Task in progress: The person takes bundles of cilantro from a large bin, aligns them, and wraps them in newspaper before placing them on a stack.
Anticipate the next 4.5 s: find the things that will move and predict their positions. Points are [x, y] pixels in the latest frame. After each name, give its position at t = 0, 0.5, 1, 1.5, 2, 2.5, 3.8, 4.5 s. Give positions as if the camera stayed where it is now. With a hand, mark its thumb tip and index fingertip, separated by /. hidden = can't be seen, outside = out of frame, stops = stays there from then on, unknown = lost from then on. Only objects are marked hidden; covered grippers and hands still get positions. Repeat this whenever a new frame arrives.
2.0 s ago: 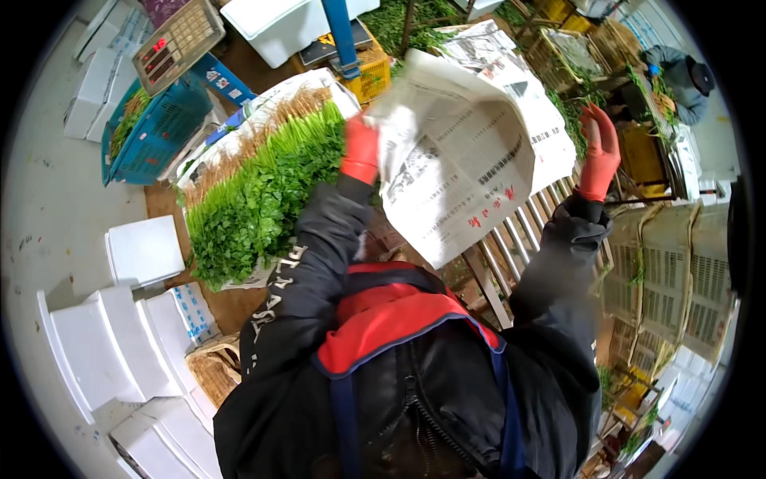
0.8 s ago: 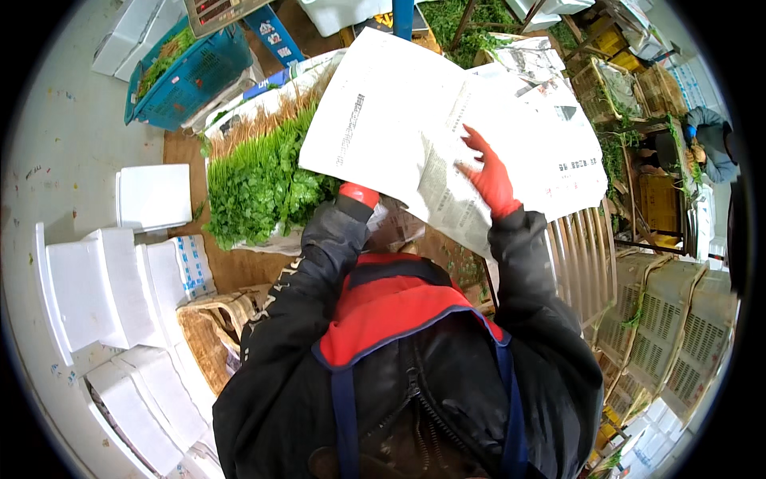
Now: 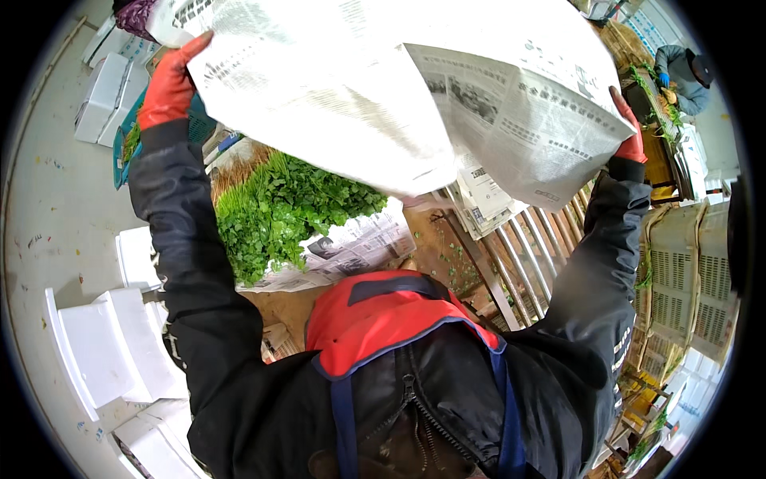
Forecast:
large newspaper sheet with dense text: [329, 84] [433, 74] [459, 91] [456, 79] [458, 71] [435, 84] [307, 143] [150, 265]
newspaper sheet with photos and red masthead: [527, 120] [520, 154] [517, 155] [520, 154] [515, 153] [510, 157] [527, 165] [469, 169]
left hand: [208, 38]/[224, 33] [342, 145]/[353, 147] [425, 121]/[409, 120] [401, 91]/[403, 98] [420, 112]/[415, 114] [409, 106]/[402, 116] [150, 104]/[154, 104] [54, 335]/[54, 331]
right hand: [610, 94]/[589, 86] [576, 149]/[569, 147] [569, 182]/[568, 185] [576, 184]/[571, 181] [569, 181]/[562, 178] [567, 196]/[564, 194] [600, 200]/[605, 198] [278, 194]/[276, 173]

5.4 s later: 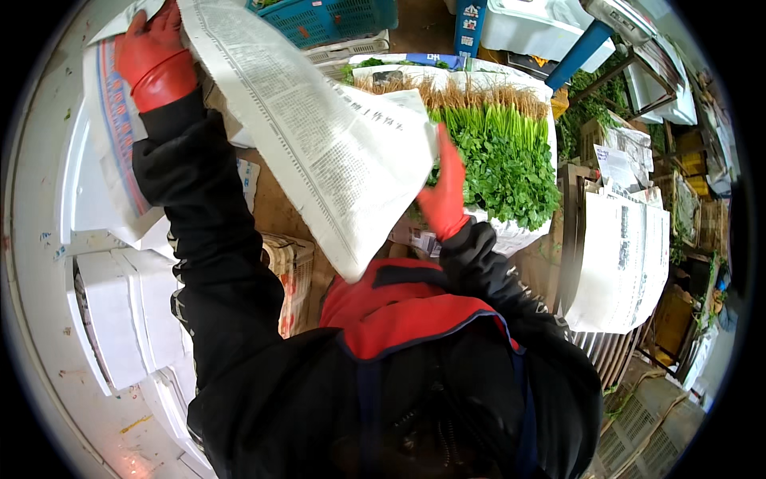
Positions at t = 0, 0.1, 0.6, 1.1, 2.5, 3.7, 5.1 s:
large newspaper sheet with dense text: [317, 132] [335, 115] [443, 207] [505, 196] [469, 69] [432, 98] [510, 109]
crumpled newspaper box liner: [549, 132] [549, 132] [549, 132] [549, 132] [549, 132] [549, 132] [547, 116]
left hand: [145, 21]/[150, 6] [144, 20]/[142, 8] [228, 114]/[201, 94] [350, 208]/[358, 171] [282, 85]/[302, 78] [431, 111]/[437, 116] [529, 161]/[540, 151]
right hand: [410, 170]/[442, 123] [433, 129]/[456, 92] [620, 257]/[634, 234] [659, 143]/[656, 121] [576, 154]/[563, 128] [521, 162]/[547, 157] [536, 129]/[536, 132]

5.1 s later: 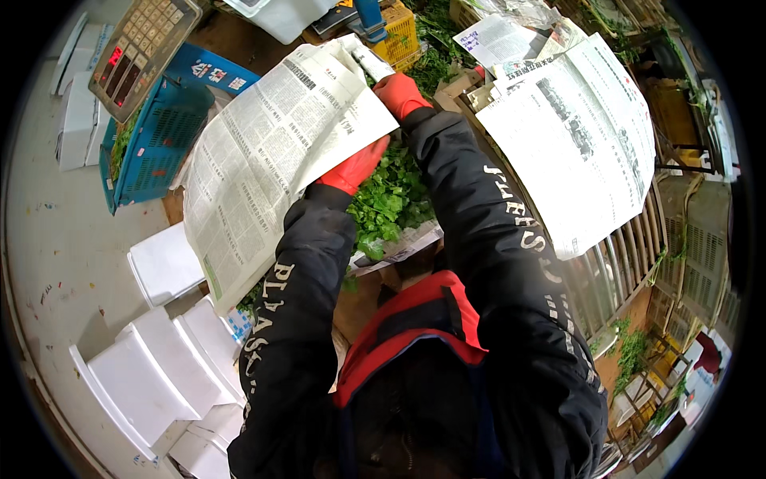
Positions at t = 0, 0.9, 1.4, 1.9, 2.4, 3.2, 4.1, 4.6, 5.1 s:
large newspaper sheet with dense text: [275, 156] [276, 153] [276, 154] [265, 143] [364, 234] hidden hidden hidden hidden
crumpled newspaper box liner: [371, 62] [369, 73] [386, 103] [402, 119] [402, 119] hidden hidden hidden hidden
left hand: [380, 140]/[381, 119] [371, 135]/[361, 134] [356, 137]/[349, 133] [344, 115]/[337, 103] [491, 265]/[506, 251] [467, 390]/[474, 392] [431, 420]/[431, 433] [436, 416]/[437, 426] [437, 418]/[438, 424]
right hand: [369, 90]/[375, 89] [368, 97]/[373, 89] [374, 144]/[376, 129] [397, 215]/[403, 190] [459, 358]/[470, 351] [414, 415]/[422, 430] [428, 418]/[426, 421] [427, 426]/[427, 427] [426, 426]/[426, 426]

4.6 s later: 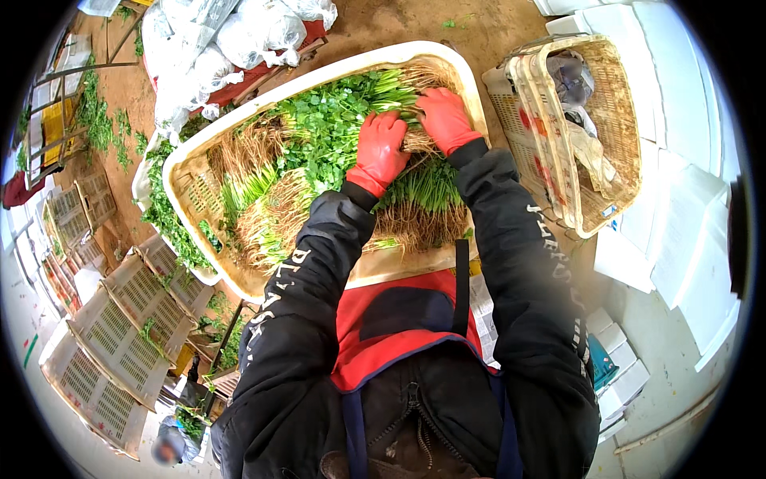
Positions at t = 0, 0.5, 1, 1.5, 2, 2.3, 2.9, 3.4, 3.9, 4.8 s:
bunch of cilantro with roots: [365, 122] [363, 125] [362, 126] [360, 129] [361, 137] [358, 139] [365, 138] [364, 143] [358, 135] [353, 144]
left hand: [406, 147]/[404, 126] [404, 142]/[401, 127] [404, 132]/[407, 100] [388, 129]/[391, 108] [395, 147]/[397, 116] [386, 148]/[389, 127] [394, 140]/[414, 99] [391, 147]/[399, 132] [389, 142]/[392, 124] [391, 150]/[392, 131]
right hand: [423, 110]/[421, 106] [419, 82]/[416, 72] [411, 122]/[409, 116] [432, 153]/[432, 142] [400, 148]/[398, 134] [436, 114]/[428, 93] [402, 139]/[405, 133] [414, 96]/[415, 86] [435, 104]/[424, 94] [435, 129]/[420, 120]

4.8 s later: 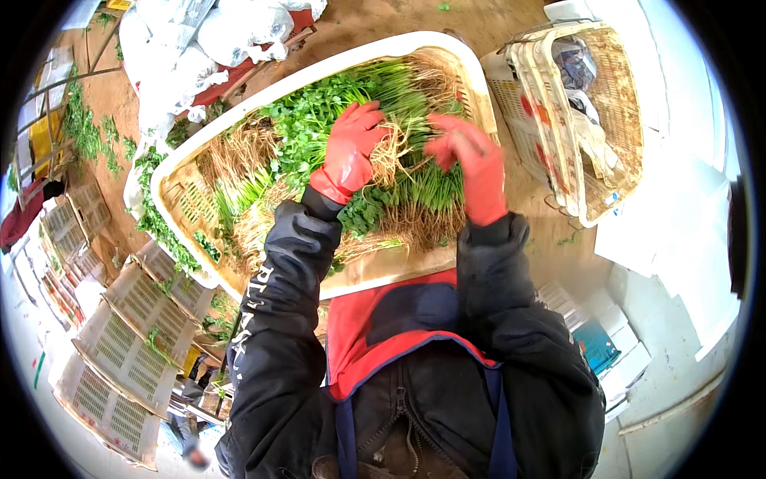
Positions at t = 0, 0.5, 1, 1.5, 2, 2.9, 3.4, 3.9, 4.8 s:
bunch of cilantro with roots: [353, 144] [307, 170] [208, 375] [269, 403] [282, 371] [272, 364] [268, 372] [274, 361] [271, 364]
left hand: [395, 152]/[396, 131] [319, 164]/[321, 142] [168, 374]/[163, 353] [227, 401]/[224, 390] [253, 383]/[251, 372] [275, 375]/[277, 374] [263, 389]/[263, 390] [249, 354]/[256, 355] [274, 375]/[278, 371]
right hand: [446, 132]/[428, 120] [370, 93]/[365, 71] [370, 83]/[372, 63] [240, 395]/[214, 378] [246, 371]/[238, 351] [236, 357]/[228, 347] [233, 354]/[229, 341] [233, 353]/[223, 342] [258, 360]/[234, 346]

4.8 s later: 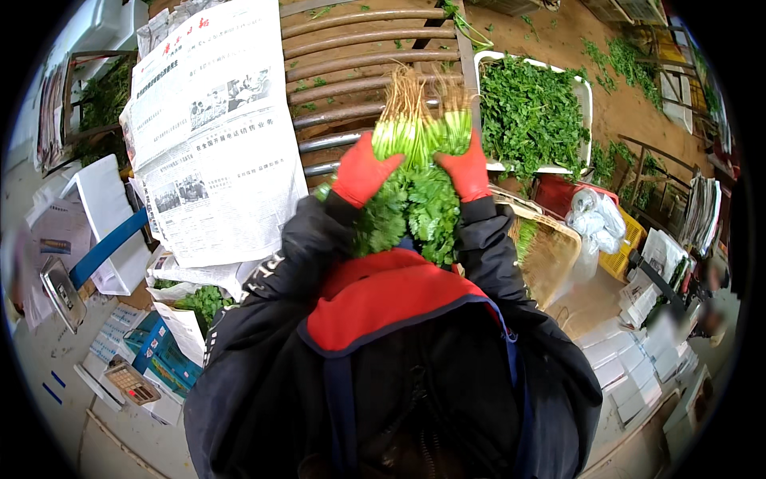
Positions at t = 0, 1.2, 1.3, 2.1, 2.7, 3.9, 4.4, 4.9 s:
bunch of cilantro with roots: [416, 162] [417, 165] [424, 159] [435, 140] [333, 220] [208, 309] [198, 290] [197, 296]
left hand: [400, 156]/[378, 132] [418, 169]/[393, 150] [422, 170]/[394, 150] [433, 143]/[408, 132] [320, 257]/[281, 239] [204, 322]/[202, 321] [190, 303]/[183, 314] [193, 314]/[185, 321]
right hand: [438, 155]/[467, 123] [438, 148]/[462, 128] [442, 147]/[466, 124] [443, 122]/[451, 108] [347, 186]/[339, 165] [199, 315]/[193, 290] [177, 287]/[177, 265] [188, 282]/[170, 267]

